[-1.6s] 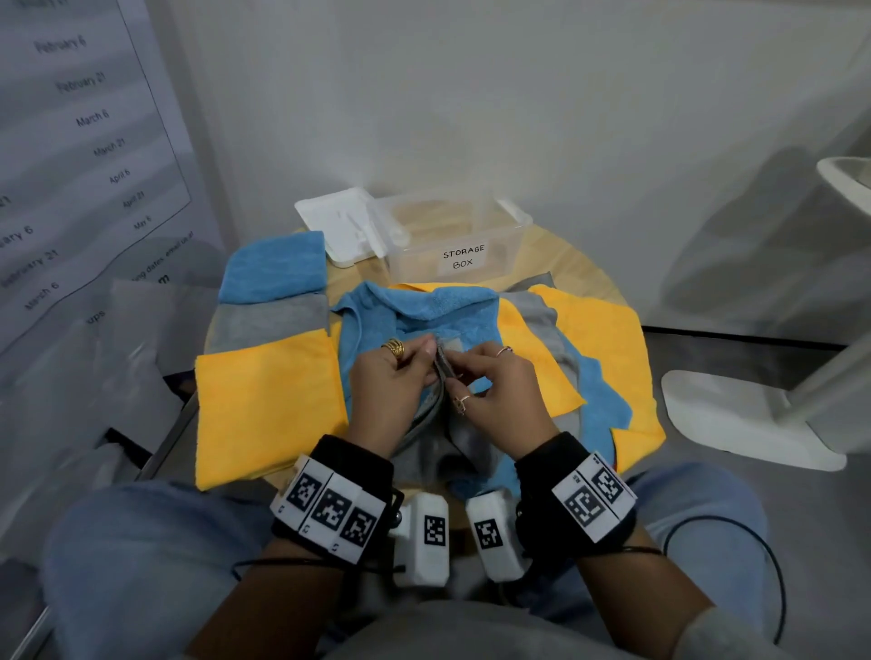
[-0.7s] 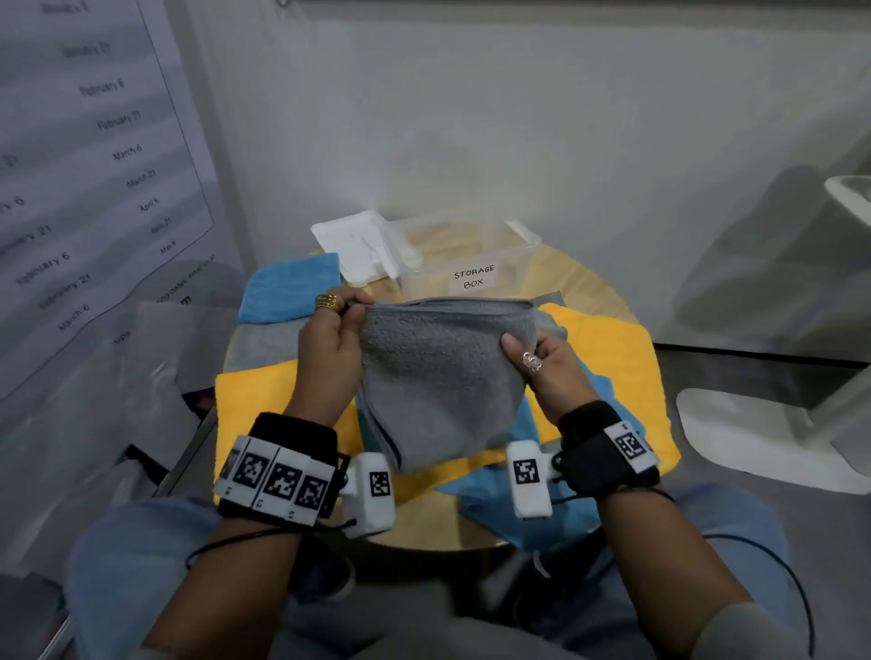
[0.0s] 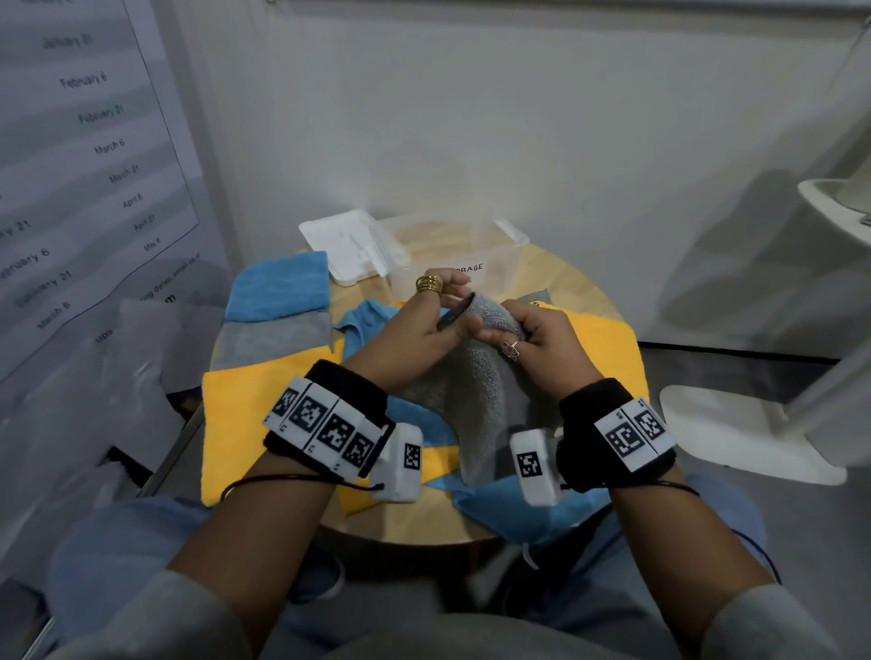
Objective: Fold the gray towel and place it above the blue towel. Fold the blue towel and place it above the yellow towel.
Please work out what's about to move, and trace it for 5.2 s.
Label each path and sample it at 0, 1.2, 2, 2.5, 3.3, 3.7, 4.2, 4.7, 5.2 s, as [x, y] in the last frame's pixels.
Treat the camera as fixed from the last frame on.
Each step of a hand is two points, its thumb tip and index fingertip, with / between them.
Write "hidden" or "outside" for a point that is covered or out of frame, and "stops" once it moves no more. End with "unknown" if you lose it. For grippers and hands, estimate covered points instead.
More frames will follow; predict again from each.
gray towel: [479, 388] [206, 194] [246, 305] [242, 309] [278, 318] stops
blue towel: [408, 401] [408, 401] [408, 401] [408, 401] [457, 371] [461, 384] [479, 384] [476, 337] [445, 293]
left hand: [480, 308]/[471, 286] [176, 208]/[161, 174] [242, 339]/[249, 325] [286, 371]/[279, 347] [406, 383]/[402, 379] [384, 359]/[366, 353] [391, 355]/[372, 347] [362, 257]/[371, 256] [312, 231]/[299, 210]
right hand: [480, 329]/[492, 338] [299, 187]/[305, 191] [316, 345]/[329, 321] [308, 371]/[315, 345] [546, 374]/[550, 388] [531, 368]/[547, 387] [588, 374]/[586, 391] [610, 311]/[615, 309] [582, 272]/[589, 249]

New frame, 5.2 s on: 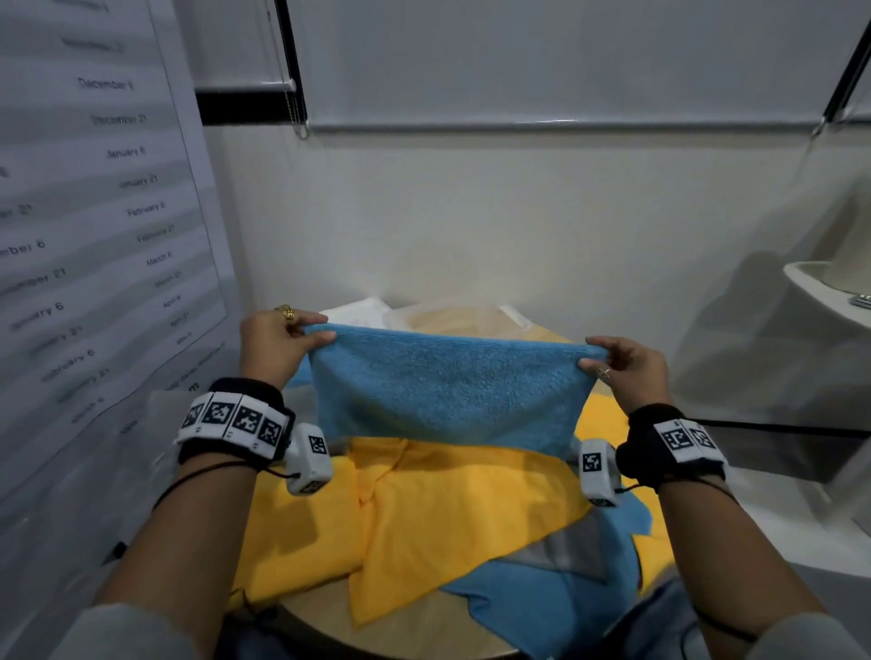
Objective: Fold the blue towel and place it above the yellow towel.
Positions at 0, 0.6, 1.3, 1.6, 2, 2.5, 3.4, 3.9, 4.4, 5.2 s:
blue towel: [453, 389] [457, 358] [495, 484] [483, 479] [429, 472] [420, 480] [423, 481] [434, 457] [413, 403] [276, 322]
left hand: [331, 334]/[320, 315] [339, 315]/[328, 316] [416, 517]/[432, 499] [453, 551]/[450, 507] [393, 490]/[411, 482] [380, 518]/[387, 475] [447, 526]/[433, 485] [426, 482]/[419, 525] [386, 397]/[373, 390] [263, 357]/[258, 338]
right hand: [583, 362]/[588, 340] [586, 312]/[584, 316] [604, 496]/[617, 509] [565, 447]/[560, 434] [402, 545]/[407, 499] [454, 513]/[468, 476] [458, 442]/[481, 445] [477, 406]/[462, 405] [469, 377]/[472, 372] [326, 357]/[328, 338]

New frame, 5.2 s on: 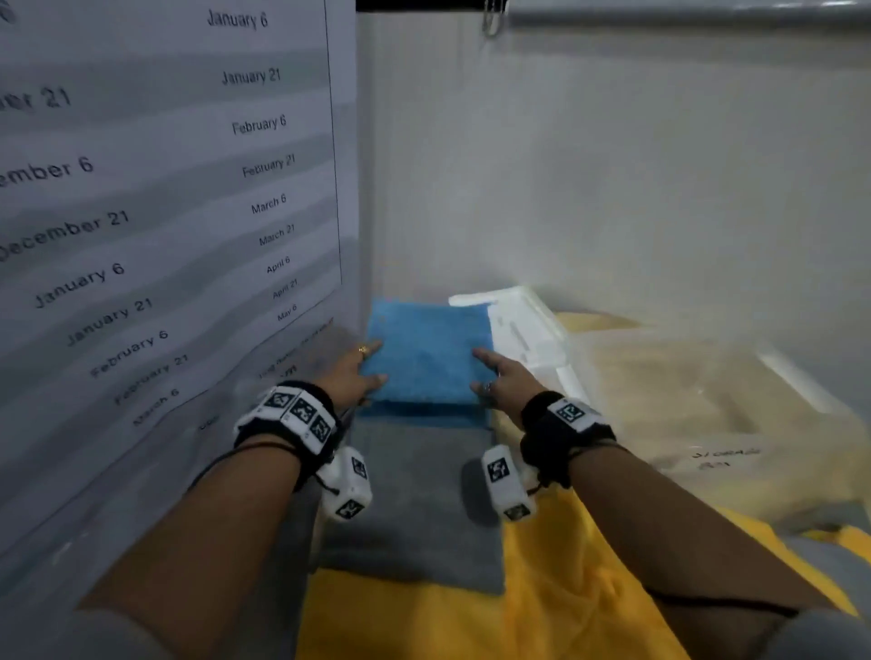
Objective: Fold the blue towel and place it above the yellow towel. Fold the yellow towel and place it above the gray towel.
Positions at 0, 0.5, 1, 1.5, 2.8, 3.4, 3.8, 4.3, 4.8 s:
blue towel: [429, 354] [434, 389] [465, 467] stops
yellow towel: [592, 585] [592, 585] [644, 610] [614, 598] [675, 633] [669, 467] [654, 484] [656, 481] [783, 437]
left hand: [386, 373]/[380, 338] [399, 404]/[390, 353] outside outside [630, 615]/[621, 577] [607, 510]/[580, 443] [573, 472]/[569, 433] [573, 482]/[544, 462] [669, 544]/[712, 516]
right hand: [471, 388]/[474, 354] [499, 417]/[502, 393] outside outside outside outside outside outside outside

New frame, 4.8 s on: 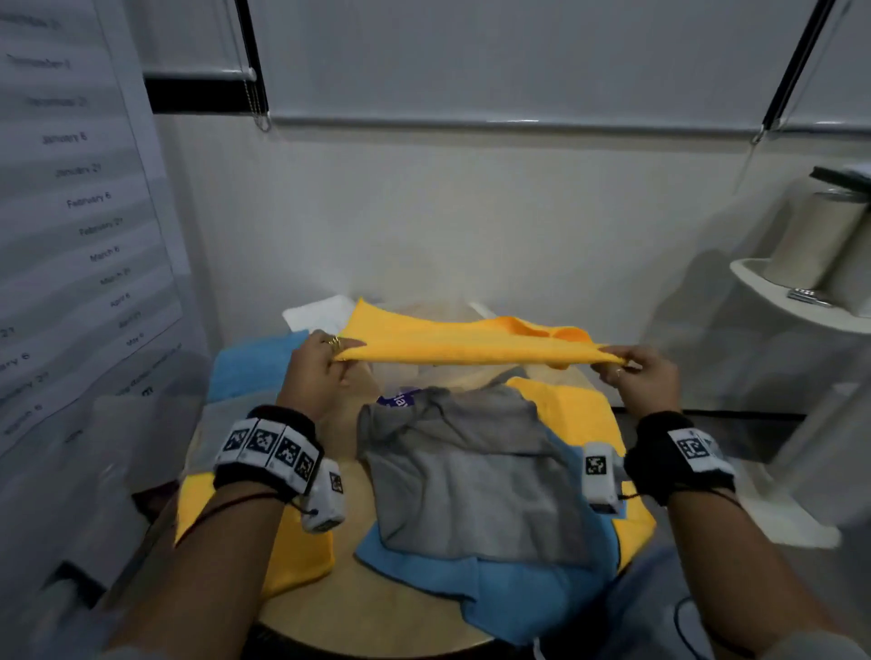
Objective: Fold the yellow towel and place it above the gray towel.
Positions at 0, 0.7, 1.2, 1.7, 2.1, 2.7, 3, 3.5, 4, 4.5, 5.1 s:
yellow towel: [470, 342] [478, 496] [474, 495] [478, 494] [484, 497] [483, 502] [482, 505] [473, 507] [470, 504] [483, 497] [481, 502]
left hand: [342, 361]/[359, 346] [361, 541]/[361, 518] [417, 543]/[410, 505] [359, 513]/[350, 518] [351, 526]/[342, 504] [355, 512]/[344, 512] [354, 537]/[351, 527] [378, 461]/[356, 461] [367, 435]/[361, 439] [478, 508]/[473, 472] [490, 542]/[485, 498]
right hand: [608, 370]/[600, 358] [594, 520]/[613, 510] [567, 470]/[581, 418] [597, 511]/[613, 515] [608, 504]/[616, 511] [614, 504]/[618, 516] [616, 525]/[620, 543] [571, 445]/[581, 449] [587, 438]/[591, 444] [499, 492]/[499, 458] [584, 527]/[621, 525]

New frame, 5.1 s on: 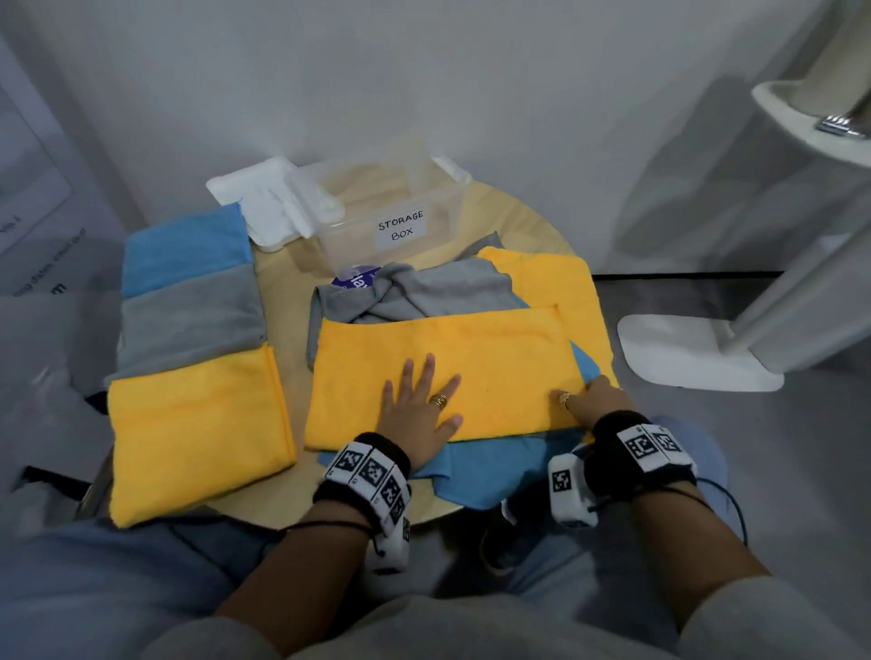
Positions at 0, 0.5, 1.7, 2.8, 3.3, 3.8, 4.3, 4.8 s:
yellow towel: [449, 377] [414, 379] [376, 381] [372, 336] [323, 357] [197, 389] [204, 416] [237, 429]
left hand: [458, 415]/[453, 373] [368, 369]/[380, 365] [395, 412]/[391, 374] [285, 320]/[297, 329] [250, 371]/[236, 320] [113, 432]/[113, 377] [116, 470]/[117, 397] [296, 411]/[307, 359]
right hand: [555, 393]/[592, 388] [455, 354]/[461, 346] [409, 413]/[401, 374] [410, 306]/[412, 311] [369, 339]/[372, 350] [260, 400]/[252, 365] [254, 438]/[262, 388] [397, 380]/[390, 380]

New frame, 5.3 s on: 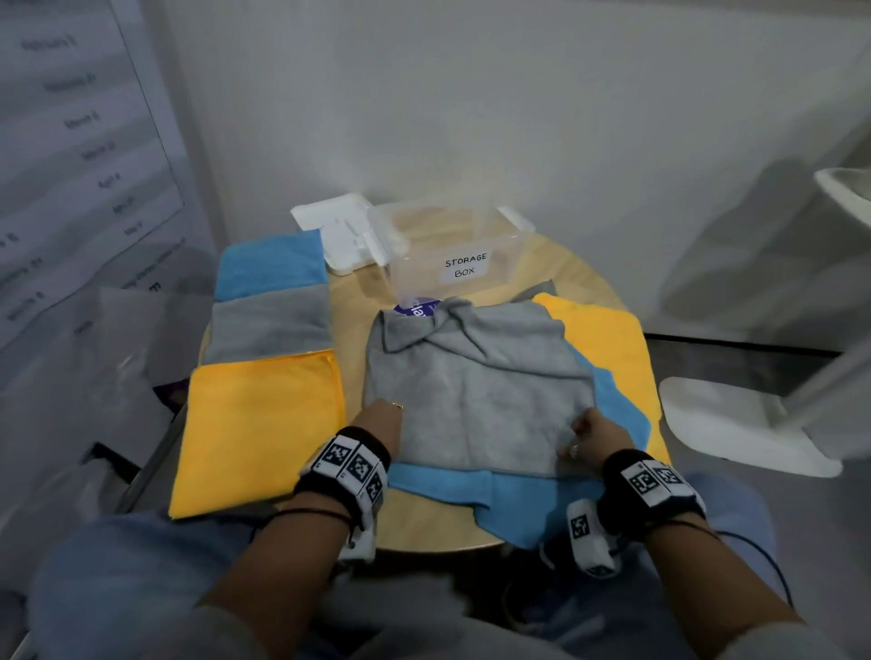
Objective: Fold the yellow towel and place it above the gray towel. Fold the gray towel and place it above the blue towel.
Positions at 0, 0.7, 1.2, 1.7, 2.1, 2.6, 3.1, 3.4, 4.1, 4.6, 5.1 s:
gray towel: [479, 391] [490, 275] [489, 398] [481, 288] [496, 165] [503, 361] [499, 344] [495, 326] [492, 310] [491, 290] [529, 271]
left hand: [392, 437]/[393, 419] [361, 238]/[338, 226] [364, 251]/[336, 270] [363, 224]/[352, 227] [327, 89]/[319, 91] [342, 377]/[339, 386] [367, 309]/[365, 325] [379, 314]/[372, 324] [388, 296]/[380, 318] [380, 282]/[383, 295] [372, 245]/[372, 222]
right hand: [562, 452]/[577, 435] [619, 303]/[649, 250] [634, 292]/[624, 286] [604, 256]/[599, 243] [671, 95]/[662, 124] [608, 384]/[621, 413] [606, 336]/[603, 344] [583, 330]/[579, 343] [568, 335]/[569, 343] [590, 302]/[585, 305] [688, 264]/[690, 248]

